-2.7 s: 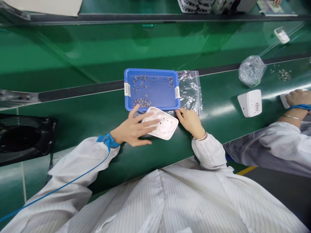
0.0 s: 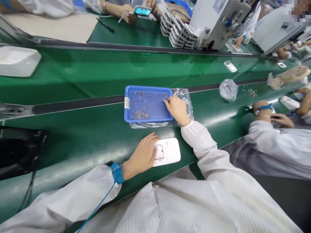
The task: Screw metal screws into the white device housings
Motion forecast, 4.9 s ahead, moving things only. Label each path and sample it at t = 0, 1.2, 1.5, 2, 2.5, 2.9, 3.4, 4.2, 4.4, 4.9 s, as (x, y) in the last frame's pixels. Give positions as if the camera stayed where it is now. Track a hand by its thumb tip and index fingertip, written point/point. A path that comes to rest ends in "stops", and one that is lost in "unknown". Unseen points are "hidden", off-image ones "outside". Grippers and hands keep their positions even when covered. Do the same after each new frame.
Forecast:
white device housing: (165, 152) (162, 148) (164, 147) (165, 147) (164, 145) (162, 147) (162, 146) (164, 146) (164, 146) (156, 132)
yellow-handled screwdriver: hidden hidden hidden hidden (176, 146) (161, 138) (163, 136) (164, 145) (179, 142) (183, 126)
left hand: (156, 149)/(160, 141) (159, 154)/(161, 154) (160, 150)/(163, 147) (161, 144)/(163, 140) (164, 141)/(168, 132) (162, 141)/(168, 132) (162, 141)/(169, 132) (164, 141)/(166, 132) (165, 140)/(167, 128) (166, 145)/(145, 111)
right hand: (165, 100)/(169, 101) (166, 150)/(164, 150) (168, 161)/(164, 158) (163, 161)/(163, 160) (183, 132)/(178, 149) (166, 114)/(172, 130) (170, 111)/(164, 126) (153, 171)/(170, 166) (189, 157)/(189, 160) (194, 112)/(191, 124)

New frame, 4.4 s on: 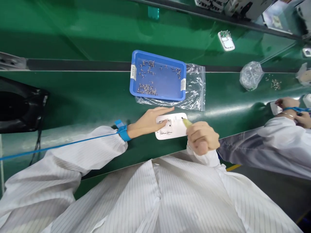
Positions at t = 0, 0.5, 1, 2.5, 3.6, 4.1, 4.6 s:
white device housing: (172, 126) (171, 105) (70, 20) (16, 11) hidden hidden hidden
white device housing: hidden hidden hidden (297, 99) (237, 100) (187, 126) (166, 128)
yellow-handled screwdriver: (188, 124) (194, 109) (184, 115) (182, 117) hidden hidden hidden
left hand: (172, 121)/(175, 109) (175, 124)/(157, 80) (106, 39)/(47, 15) (142, 74)/(142, 72) (162, 110)/(168, 109) (168, 130)/(169, 130) (160, 127)/(160, 127)
right hand: (199, 140)/(195, 144) (210, 94)/(203, 108) (158, 122)/(166, 126) (155, 122)/(162, 125) (221, 108)/(229, 104) (170, 143)/(169, 128) (154, 149)/(150, 135)

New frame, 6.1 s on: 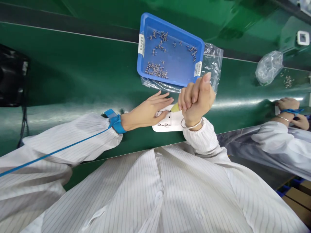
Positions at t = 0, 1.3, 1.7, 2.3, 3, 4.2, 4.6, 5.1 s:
white device housing: (169, 118) (174, 119) (146, 89) hidden hidden hidden hidden hidden
white device housing: hidden (305, 101) (305, 101) (305, 101) (305, 101) (168, 120) (166, 117) (166, 117)
left hand: (169, 112)/(176, 102) (179, 136)/(188, 107) unknown
right hand: (205, 79)/(184, 98) (202, 106)/(200, 118) (174, 105)/(179, 112) (156, 116)/(163, 119) (157, 115)/(164, 118) (155, 138)/(148, 126) (154, 136)/(147, 124) (152, 139)/(147, 125)

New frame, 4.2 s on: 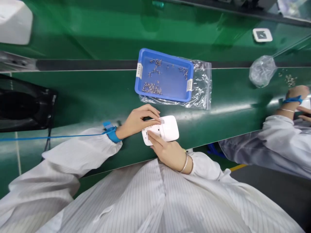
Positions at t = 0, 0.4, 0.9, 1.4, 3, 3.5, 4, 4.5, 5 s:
white device housing: (161, 130) (159, 128) (159, 128) (157, 128) (158, 128) (156, 136) (103, 76) (51, 17) (51, 17)
yellow-handled screwdriver: hidden hidden hidden hidden (154, 130) (179, 123) (195, 117) stops
left hand: (160, 123)/(160, 123) (155, 128)/(156, 126) (154, 126)/(155, 123) (156, 124)/(161, 114) (153, 125)/(159, 114) (165, 140)/(164, 105) unknown
right hand: (154, 148)/(148, 137) (153, 146)/(147, 135) (151, 149)/(147, 136) (160, 140)/(155, 136) (145, 168)/(162, 161) (176, 105)/(181, 113) (169, 110)/(174, 116) stops

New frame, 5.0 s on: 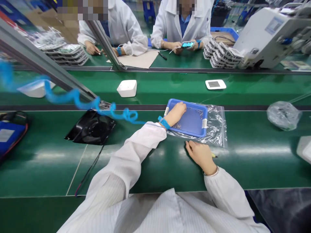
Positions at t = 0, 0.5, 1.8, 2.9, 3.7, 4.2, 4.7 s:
white device housing: (305, 149) (305, 149) (305, 149) (305, 149) (237, 149) (177, 154) (177, 152)
left hand: (186, 109)/(185, 111) (191, 130)/(195, 129) (188, 153)/(186, 154) (189, 152)/(188, 151) (185, 158)/(185, 158) (178, 155)/(178, 154) (175, 148)/(176, 147)
right hand: (187, 143)/(191, 148) (187, 143)/(190, 146) (187, 153)/(189, 154) (188, 153)/(187, 150) (234, 163)/(231, 153) (172, 171)/(169, 157) (176, 168)/(168, 156)

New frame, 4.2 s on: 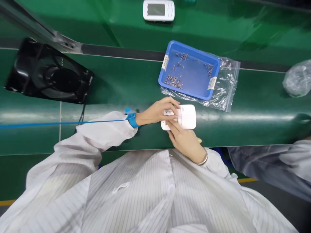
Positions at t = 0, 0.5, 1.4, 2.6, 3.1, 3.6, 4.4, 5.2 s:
white device housing: (179, 117) (178, 115) (177, 115) (173, 115) (180, 114) (153, 34) outside outside
yellow-handled screwdriver: (199, 140) (199, 140) (201, 112) (179, 114) (205, 120) (201, 123) (190, 123) (197, 123)
left hand: (178, 119)/(177, 118) (175, 111)/(175, 111) (177, 112)/(181, 104) (177, 112)/(183, 99) (182, 121)/(190, 108) (169, 65)/(128, 9) (175, 67)/(172, 67) (186, 78)/(184, 77)
right hand: (170, 133)/(166, 121) (174, 131)/(165, 120) (218, 82)/(197, 103) (177, 135)/(182, 135) (225, 122)/(213, 133) (196, 132)/(200, 140) (167, 131)/(174, 133) (176, 125)/(181, 128)

